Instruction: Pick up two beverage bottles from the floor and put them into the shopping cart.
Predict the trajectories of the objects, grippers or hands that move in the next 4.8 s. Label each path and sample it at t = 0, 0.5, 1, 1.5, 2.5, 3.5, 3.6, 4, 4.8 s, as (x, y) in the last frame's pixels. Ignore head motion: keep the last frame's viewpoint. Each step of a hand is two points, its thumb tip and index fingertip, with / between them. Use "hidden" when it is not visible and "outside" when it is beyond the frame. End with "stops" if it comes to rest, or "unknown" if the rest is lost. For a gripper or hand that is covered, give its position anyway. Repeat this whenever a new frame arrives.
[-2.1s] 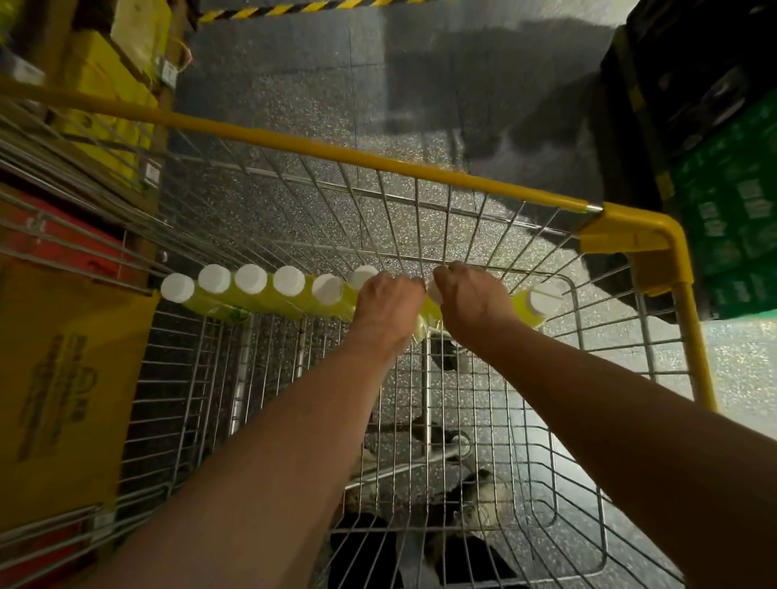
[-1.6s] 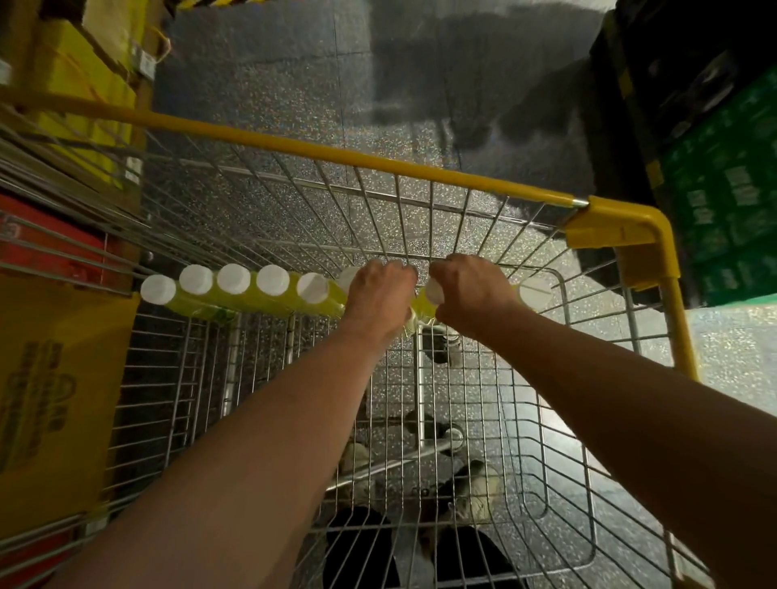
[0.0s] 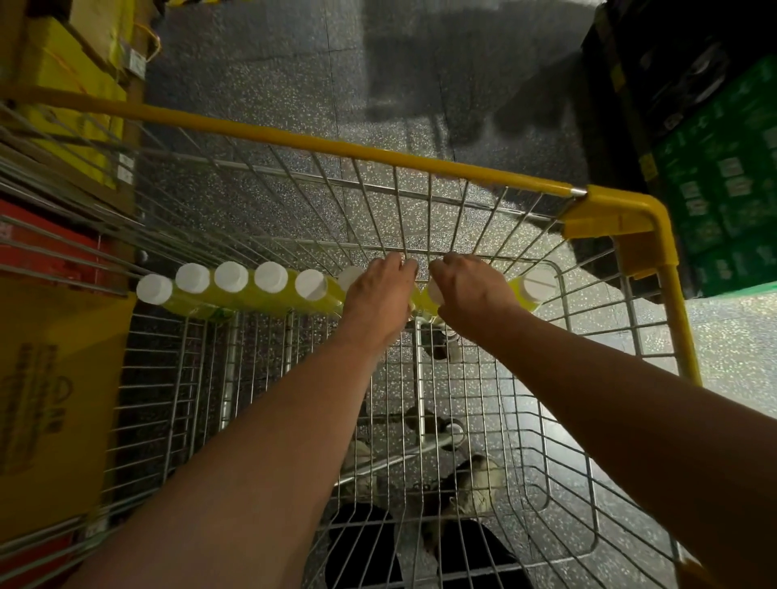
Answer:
yellow-green drink bottle with white cap: (430, 300) (448, 324) hidden hidden hidden hidden hidden hidden hidden
left hand: (407, 299)/(412, 256) (391, 277)/(381, 239) unknown
right hand: (444, 305)/(434, 270) (454, 279)/(453, 262) unknown

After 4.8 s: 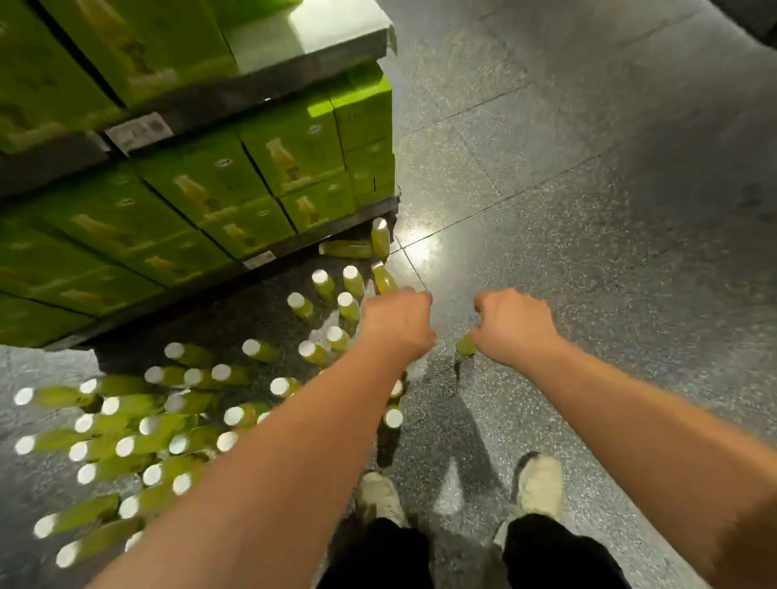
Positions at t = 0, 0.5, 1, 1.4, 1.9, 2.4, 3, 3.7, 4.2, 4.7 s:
yellow-green drink bottle with white cap: (466, 346) (464, 343) (471, 338) (492, 250) hidden hidden hidden hidden hidden hidden
left hand: (426, 320)/(421, 302) (424, 343)/(423, 326) (412, 336)/(418, 329) (409, 267)/(417, 243) unknown
right hand: (480, 320)/(482, 306) (465, 339)/(465, 323) (478, 323)/(471, 319) (513, 214)/(497, 203) unknown

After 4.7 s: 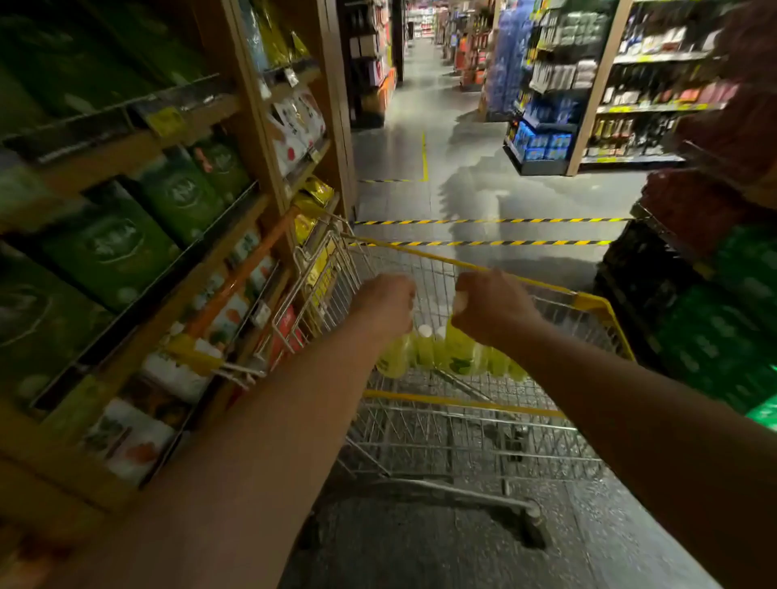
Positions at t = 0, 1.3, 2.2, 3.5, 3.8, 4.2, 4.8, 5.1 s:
yellow-green drink bottle with white cap: (395, 350) (392, 363) (396, 364) (408, 328) hidden hidden hidden hidden
yellow-green drink bottle with white cap: (463, 342) (406, 360) (407, 361) (424, 326) hidden hidden hidden hidden
left hand: (410, 323)/(411, 297) (387, 343)/(392, 331) (391, 346)/(395, 339) (302, 252)/(285, 254) outside unknown
right hand: (460, 316)/(458, 298) (406, 346)/(403, 338) (408, 346)/(403, 342) (325, 242)/(323, 229) (94, 476)/(106, 454) unknown

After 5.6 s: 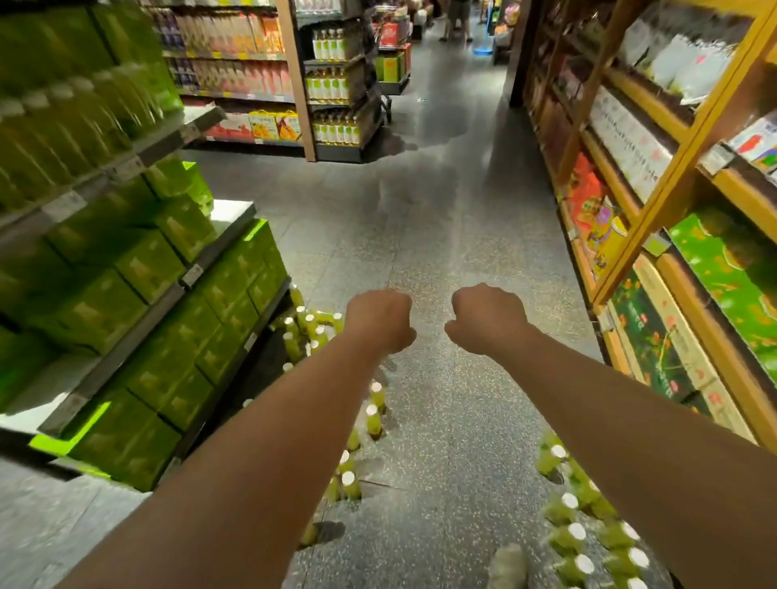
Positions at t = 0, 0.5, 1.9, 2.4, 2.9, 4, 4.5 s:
yellow-green drink bottle with white cap: hidden hidden (370, 346) (358, 291) (344, 231) outside hidden
yellow-green drink bottle with white cap: hidden (388, 282) (374, 341) (367, 287) (338, 213) outside hidden
left hand: (409, 321)/(404, 306) (384, 250)/(377, 247) (367, 344)/(363, 343) (355, 287)/(351, 288) (336, 219)/(324, 222) outside unknown
right hand: (457, 315)/(464, 319) (412, 236)/(412, 236) (372, 332)/(368, 333) (365, 278)/(361, 279) (334, 198)/(332, 196) outside unknown

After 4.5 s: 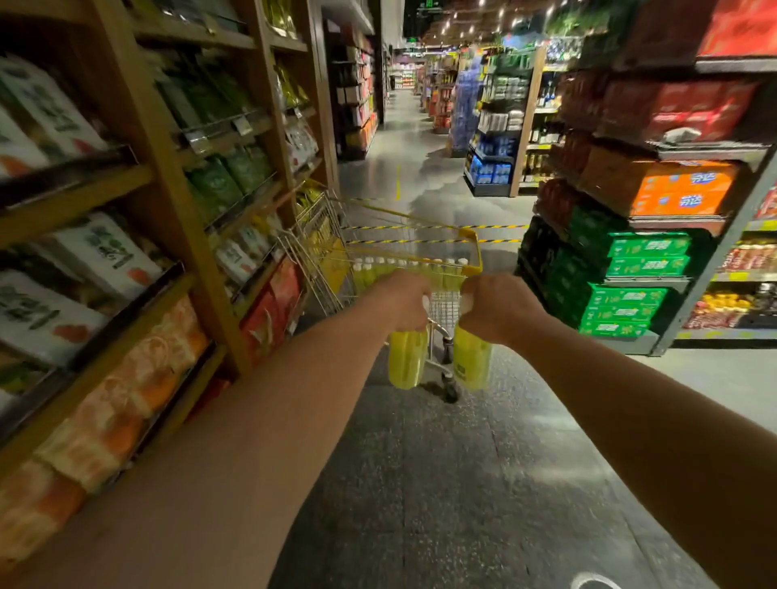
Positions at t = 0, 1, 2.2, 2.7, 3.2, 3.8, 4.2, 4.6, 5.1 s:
yellow-green drink bottle with white cap: (408, 350) (371, 203) (381, 259) (380, 267) (378, 251) hidden hidden hidden hidden
yellow-green drink bottle with white cap: (472, 350) (396, 209) (389, 263) (388, 267) (388, 251) hidden hidden hidden hidden
left hand: (425, 323)/(430, 293) (378, 197)/(375, 190) (381, 258)/(382, 257) (379, 266)/(382, 262) (374, 243)/(373, 240) (324, 204)/(319, 205) (279, 221)/(266, 222) (284, 282)/(263, 289) outside
right hand: (466, 314)/(461, 296) (395, 197)/(391, 190) (392, 263)/(391, 260) (391, 266)/(389, 264) (387, 240)/(387, 238) (330, 204)/(330, 201) (286, 216)/(284, 216) (281, 275)/(267, 276) (386, 556)/(347, 584)

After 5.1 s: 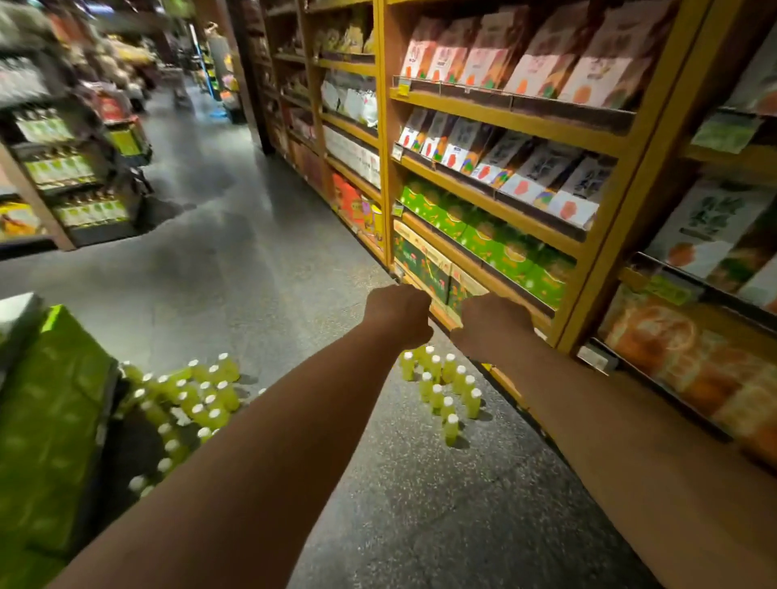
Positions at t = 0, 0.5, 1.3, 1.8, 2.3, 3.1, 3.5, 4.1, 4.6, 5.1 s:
yellow-green drink bottle with white cap: hidden hidden hidden hidden hidden hidden hidden (144, 230) (273, 261) (384, 344)
yellow-green drink bottle with white cap: hidden hidden hidden (223, 348) (223, 348) (217, 344) (162, 274) (130, 212) (221, 257) (325, 374)
left hand: (430, 321)/(424, 304) (337, 266)/(327, 262) (218, 249)/(212, 249) (197, 268)/(191, 273) (201, 324)/(197, 327) (206, 352)/(203, 354) (151, 281)/(146, 282) (131, 220)/(110, 223) (243, 245)/(230, 253) (375, 336)/(385, 356)
right hand: (455, 323)/(464, 311) (363, 249)/(367, 246) (239, 243)/(243, 242) (212, 260)/(212, 261) (208, 315)/(208, 316) (213, 340)/(212, 343) (156, 271)/(152, 272) (103, 202)/(98, 207) (211, 237)/(195, 246) (335, 347)/(335, 368)

